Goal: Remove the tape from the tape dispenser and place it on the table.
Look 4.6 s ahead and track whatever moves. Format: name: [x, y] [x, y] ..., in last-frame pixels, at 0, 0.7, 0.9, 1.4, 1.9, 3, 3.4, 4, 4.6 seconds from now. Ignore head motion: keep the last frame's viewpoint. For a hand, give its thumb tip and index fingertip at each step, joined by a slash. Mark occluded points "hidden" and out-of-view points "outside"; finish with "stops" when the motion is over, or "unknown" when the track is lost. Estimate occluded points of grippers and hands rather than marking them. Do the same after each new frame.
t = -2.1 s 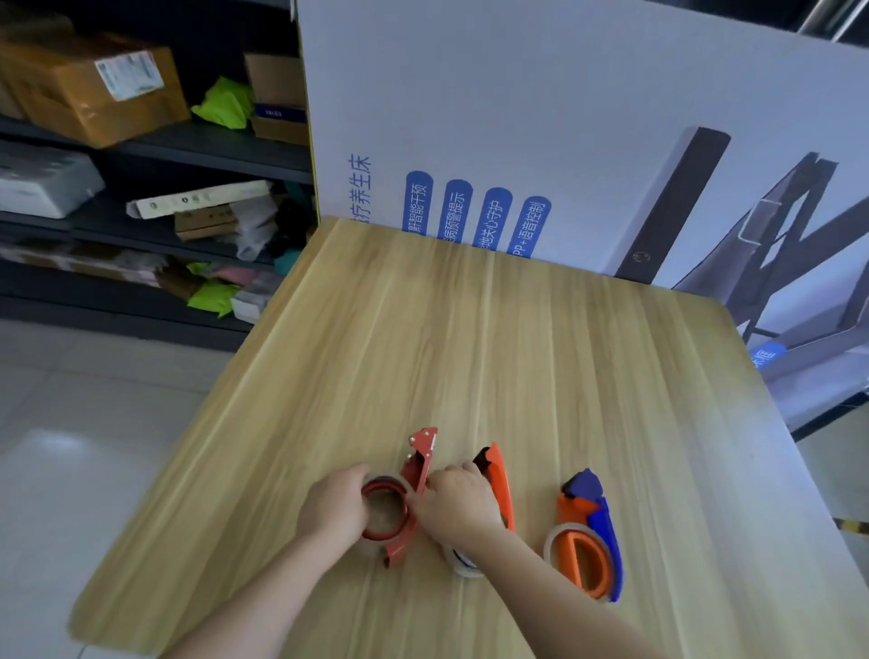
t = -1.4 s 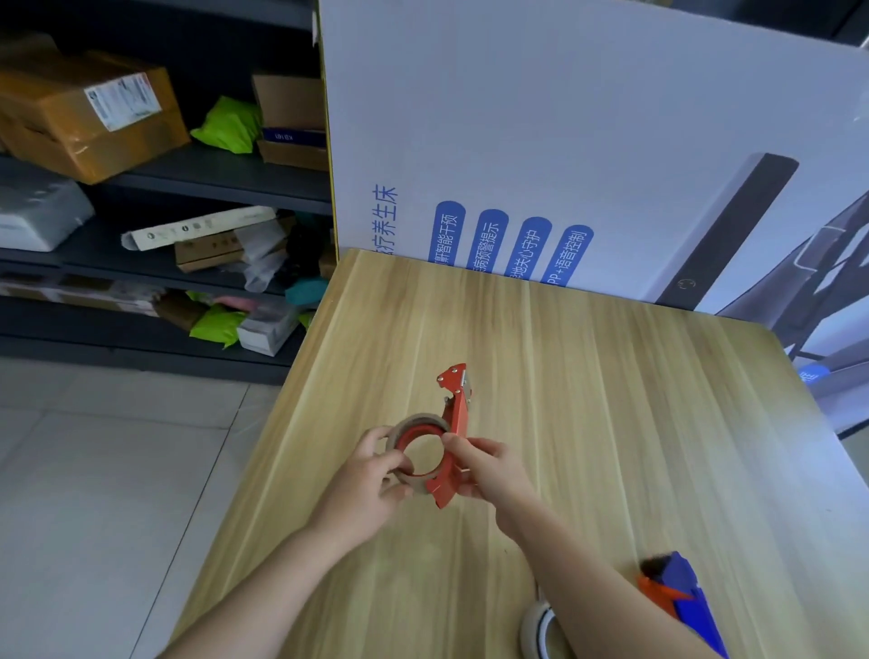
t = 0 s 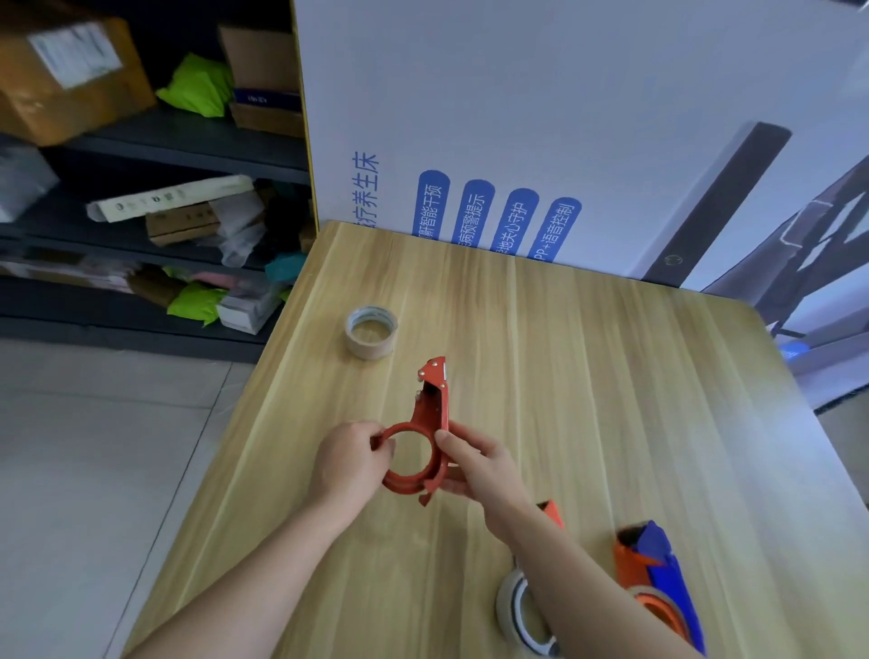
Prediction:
red tape dispenser: [424, 438] [387, 640] [396, 615] stops
orange and grey tape dispenser: [540, 571] [540, 571] [540, 571] [540, 571] [561, 542] [628, 397] [635, 393] [665, 406] [638, 399]
white tape roll: [527, 611] [527, 611] [527, 611] [527, 611] [540, 562] [601, 421] [612, 407] [621, 419] [598, 412]
left hand: [389, 437]/[391, 453] [349, 643]/[347, 642] [360, 594]/[365, 575] [513, 580]/[500, 565] [526, 541]/[523, 543] [604, 405]/[618, 397] [599, 388]/[614, 393] [626, 389]/[634, 393] [626, 434]/[626, 426]
right hand: [436, 435]/[432, 423] [405, 652]/[403, 614] [424, 618]/[432, 581] [566, 586]/[573, 559] [572, 559]/[568, 564] [623, 428]/[603, 415] [648, 407]/[610, 396] [652, 400]/[609, 386] [624, 380]/[612, 394]

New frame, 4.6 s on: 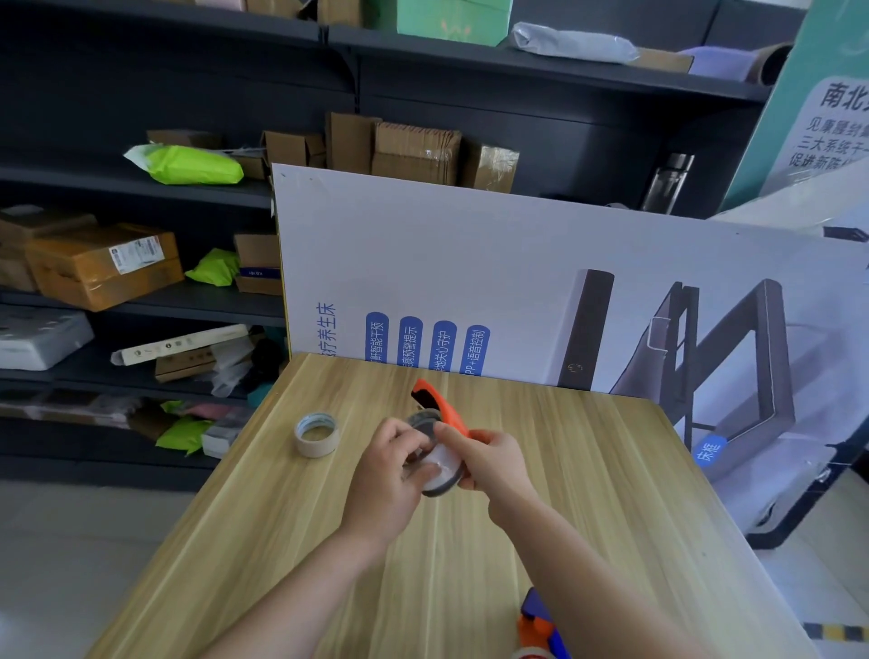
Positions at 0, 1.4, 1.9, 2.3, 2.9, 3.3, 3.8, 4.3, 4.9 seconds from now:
orange and grey tape dispenser: [439, 435] [438, 477] [436, 475] [436, 481] [430, 560] outside outside stops
blue and orange tape dispenser: [538, 625] [538, 625] [538, 625] [538, 625] [538, 625] [538, 625] [538, 625] outside [553, 626]
white tape roll: [434, 457] [407, 448] [401, 439] [407, 442] stops
tan tape roll with red core: [531, 654] [531, 654] [531, 654] [531, 654] [531, 654] [531, 654] [531, 654] outside outside
left hand: [439, 462]/[434, 455] [405, 463]/[407, 459] [399, 444]/[406, 446] [415, 471]/[415, 463] [403, 557]/[413, 549] outside/[396, 653] [421, 643]/[417, 624] outside/[521, 649] [529, 612]/[536, 613]
right hand: [435, 425]/[447, 444] [463, 465]/[465, 483] [458, 467]/[457, 475] [459, 471]/[457, 482] [445, 566]/[449, 553] outside outside/[468, 651] outside [570, 631]/[568, 623]

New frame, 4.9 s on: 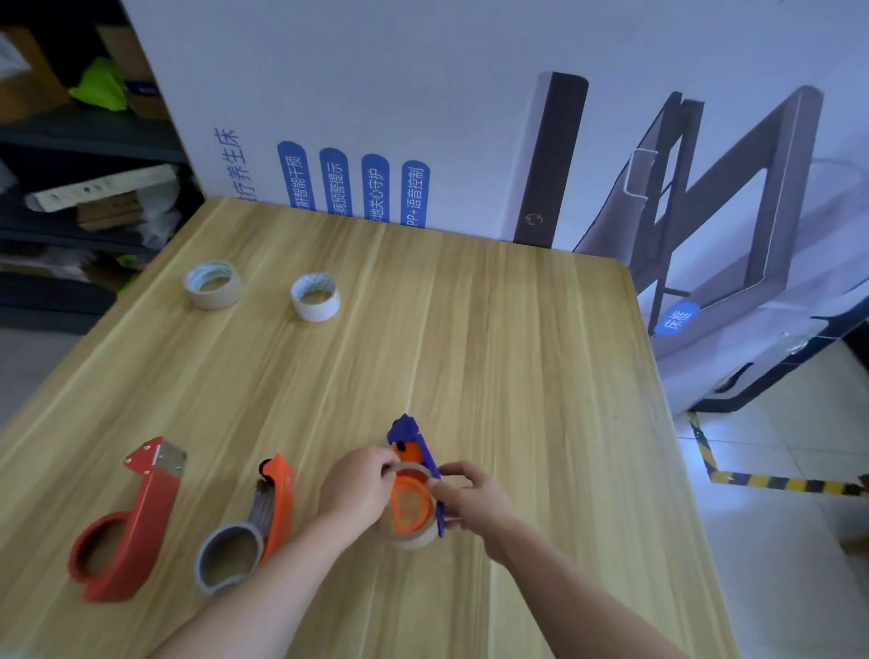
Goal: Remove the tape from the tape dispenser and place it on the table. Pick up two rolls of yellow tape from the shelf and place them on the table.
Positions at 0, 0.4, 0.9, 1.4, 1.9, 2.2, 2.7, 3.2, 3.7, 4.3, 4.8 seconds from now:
blue and orange tape dispenser: [414, 478] [432, 393] [441, 342] [441, 341] [437, 349] [425, 417] [411, 550] [405, 562] [389, 605] hidden hidden
tan tape roll with red core: [409, 507] [418, 417] [399, 331] [405, 314] stops
left hand: [394, 465]/[402, 465] [431, 444]/[411, 426] [394, 352]/[384, 350] [400, 327]/[403, 327] [419, 359]/[411, 377] [400, 423]/[388, 447] [383, 547]/[376, 570] [382, 552]/[367, 563] [194, 529]/[191, 522] outside outside
right hand: [426, 484]/[435, 476] [437, 397]/[446, 398] [448, 337]/[461, 339] [450, 346]/[459, 348] [450, 361]/[458, 354] [448, 432]/[451, 418] [433, 562]/[436, 542] [413, 572]/[436, 536] [309, 524]/[320, 468] outside outside

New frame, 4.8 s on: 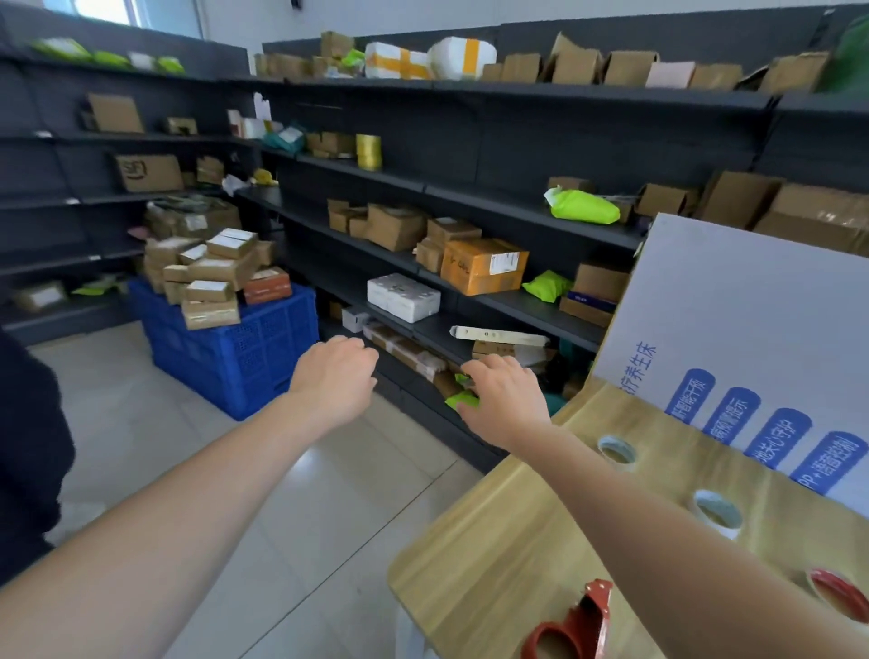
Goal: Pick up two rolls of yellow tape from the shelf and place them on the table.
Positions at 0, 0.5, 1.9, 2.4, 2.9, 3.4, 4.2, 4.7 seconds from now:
left hand: [378, 369]/[367, 367] [312, 291]/[300, 293] [273, 173]/[272, 168] [293, 157]/[293, 155] [318, 147]/[318, 143] [346, 139]/[345, 137] [362, 135]/[366, 147] [357, 152]/[364, 142]
right hand: [453, 400]/[463, 369] [379, 301]/[388, 275] [311, 183]/[317, 171] [324, 163]/[330, 151] [340, 152]/[346, 145] [362, 142]/[371, 134] [374, 136]/[376, 146] [365, 152]/[380, 146]

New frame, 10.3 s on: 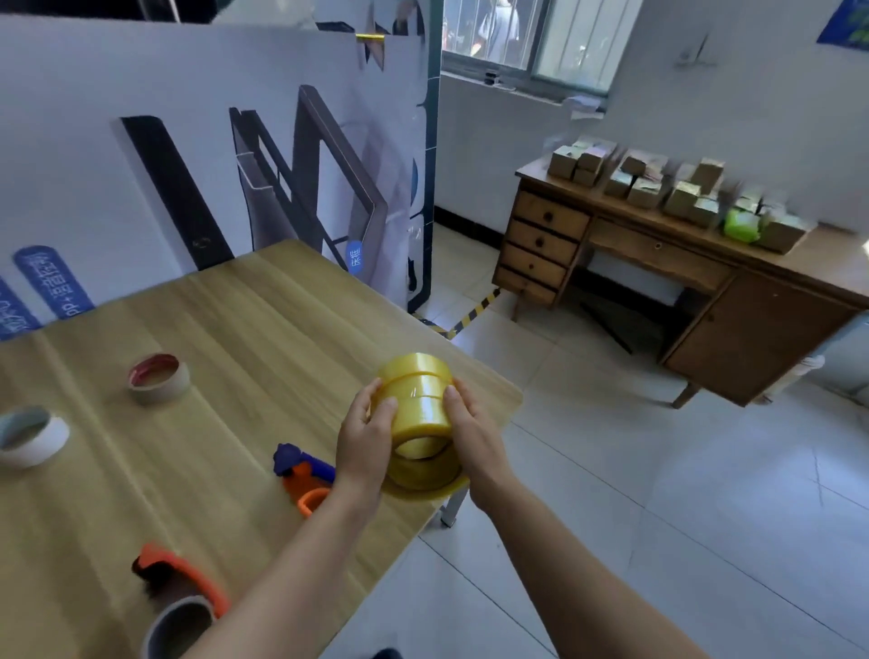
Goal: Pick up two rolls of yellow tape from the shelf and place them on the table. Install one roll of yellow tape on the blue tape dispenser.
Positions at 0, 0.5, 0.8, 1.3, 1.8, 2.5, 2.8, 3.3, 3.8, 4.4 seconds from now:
yellow tape roll: [421, 448] [418, 408] [416, 389] [410, 378] [365, 309] [228, 329] [41, 377] outside outside outside
left hand: [392, 394]/[385, 371] [391, 372]/[397, 382] [391, 346]/[403, 369] [387, 366]/[375, 360] [329, 309]/[321, 275] [192, 333]/[224, 337] outside outside outside outside
right hand: [447, 383]/[453, 371] [430, 345]/[419, 373] [417, 328]/[423, 374] [414, 360]/[422, 365] [378, 275]/[364, 305] [234, 289]/[183, 302] [5, 323]/outside outside outside outside

